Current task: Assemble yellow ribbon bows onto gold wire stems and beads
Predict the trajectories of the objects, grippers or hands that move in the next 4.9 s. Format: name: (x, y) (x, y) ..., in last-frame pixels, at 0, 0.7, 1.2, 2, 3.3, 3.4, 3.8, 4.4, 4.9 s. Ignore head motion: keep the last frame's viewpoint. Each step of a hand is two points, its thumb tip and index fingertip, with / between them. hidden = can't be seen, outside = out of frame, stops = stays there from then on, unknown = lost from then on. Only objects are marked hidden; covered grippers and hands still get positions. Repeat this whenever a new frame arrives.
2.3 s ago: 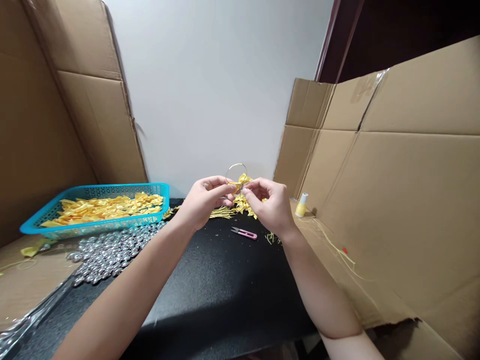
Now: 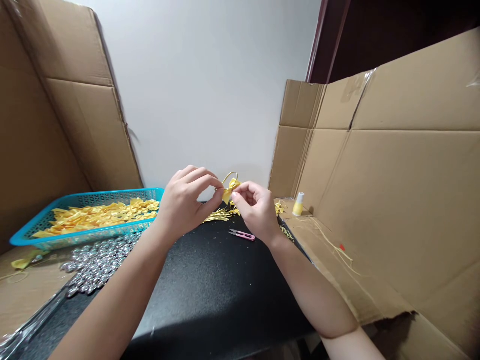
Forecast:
right hand: (233, 195)/(234, 200) (235, 194)/(235, 198) (231, 196)/(232, 200) (234, 201)/(235, 203) (233, 203)/(235, 204) (234, 203)/(235, 204) (236, 201)/(238, 203) (232, 209)/(236, 202) (238, 196)/(243, 196)

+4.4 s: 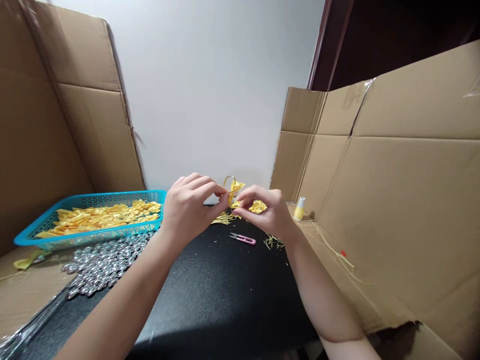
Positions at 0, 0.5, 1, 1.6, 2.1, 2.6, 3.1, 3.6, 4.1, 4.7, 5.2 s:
yellow ribbon bow with gold wire: (233, 190) (238, 194) (238, 198) (240, 203) (242, 207) (242, 206) (241, 206) (241, 207) (241, 205) (242, 206) (244, 202)
left hand: (225, 192)/(224, 200) (233, 197)/(229, 203) (238, 199)/(231, 204) (240, 203)/(234, 207) (241, 206)/(236, 211) (242, 210)/(238, 213) (240, 208)/(236, 212) (239, 207)/(236, 212) (237, 207)/(234, 212) (241, 208)/(238, 212) (246, 204)/(238, 206)
right hand: (235, 213)/(239, 206) (240, 200)/(246, 200) (239, 196)/(237, 197) (243, 189)/(243, 194) (254, 179)/(257, 185) (248, 192)/(253, 196) (249, 190)/(253, 194) (250, 188)/(254, 192) (248, 189)/(252, 193) (251, 186)/(254, 190) (253, 185)/(254, 190)

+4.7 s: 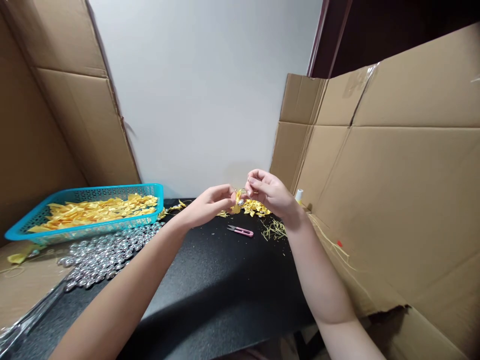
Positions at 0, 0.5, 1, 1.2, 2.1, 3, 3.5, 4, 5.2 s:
left hand: (238, 200)/(234, 204) (242, 197)/(234, 198) (247, 197)/(236, 194) (245, 199)/(238, 199) (244, 203)/(248, 205) (245, 204)/(249, 200) (245, 207)/(248, 200) (240, 208)/(244, 203) (235, 195)/(228, 182)
right hand: (247, 177)/(251, 182) (249, 177)/(251, 182) (245, 181)/(247, 184) (246, 180)/(250, 183) (248, 181)/(249, 183) (252, 173)/(248, 175) (249, 178)/(245, 180) (257, 169)/(252, 171) (237, 189)/(241, 193)

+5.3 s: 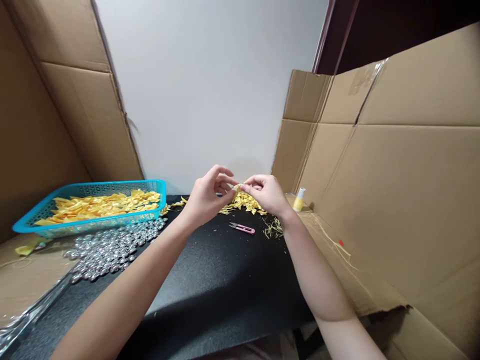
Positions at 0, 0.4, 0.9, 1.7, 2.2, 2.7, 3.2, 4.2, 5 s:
yellow ribbon bow with gold wire: (236, 188) (214, 225) (223, 242) (216, 238) (211, 223) (214, 221) (214, 226) (216, 232) (215, 238)
left hand: (237, 193)/(233, 181) (216, 225)/(212, 218) (229, 232)/(229, 234) (219, 229)/(220, 230) (212, 214)/(213, 214) (215, 226)/(217, 212) (218, 219)/(221, 222) (219, 225)/(220, 235) (220, 230)/(216, 244)
right hand: (239, 187)/(242, 191) (233, 221)/(234, 222) (222, 209)/(221, 208) (227, 208)/(226, 207) (217, 221)/(217, 219) (219, 222)/(218, 221) (221, 220)/(218, 218) (225, 219)/(225, 223) (223, 224)/(223, 227)

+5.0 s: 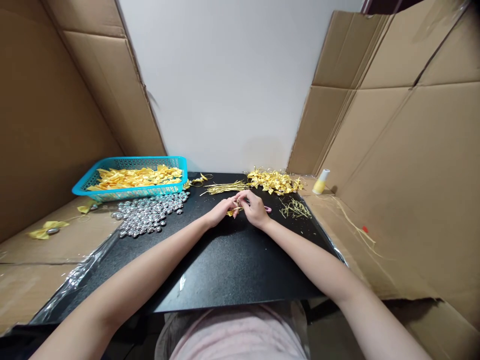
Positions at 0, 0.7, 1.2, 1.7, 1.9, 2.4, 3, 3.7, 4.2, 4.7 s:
left hand: (237, 205)/(234, 218) (233, 205)/(234, 210) (236, 200)/(234, 208) (236, 203)/(238, 208) (239, 208)/(240, 208) (234, 209)/(233, 214) (241, 215)/(238, 215) (237, 216)/(234, 218) stops
right hand: (239, 200)/(240, 203) (237, 203)/(241, 202) (235, 203)/(237, 201) (237, 201)/(239, 203) (238, 204)/(240, 205) (240, 209)/(243, 210) (243, 208)/(244, 210) (244, 204)/(249, 206) (238, 211)/(237, 208) (232, 228)/(233, 227)

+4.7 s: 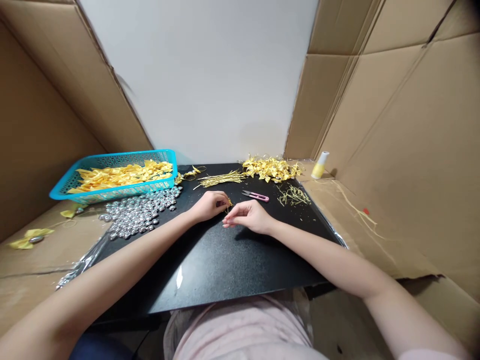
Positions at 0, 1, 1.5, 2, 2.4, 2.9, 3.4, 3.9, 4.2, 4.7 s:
yellow ribbon bow with gold wire: (228, 206) (234, 207) (236, 176) (231, 170) (226, 173) (224, 148) (228, 150) stops
left hand: (230, 206)/(230, 210) (235, 208)/(235, 207) (234, 186)/(236, 180) (221, 179)/(218, 191) (220, 178)/(213, 190) (217, 149)/(211, 169) (216, 149)/(217, 174) (221, 149)/(222, 177) (217, 150)/(221, 175) (223, 155)/(223, 177)
right hand: (226, 222)/(228, 220) (233, 178)/(234, 175) (242, 180)/(248, 190) (242, 170)/(244, 179) (238, 172)/(240, 182) (234, 153)/(241, 162) (238, 151)/(246, 168) (241, 147)/(247, 169) (241, 145)/(253, 162) (240, 146)/(246, 165)

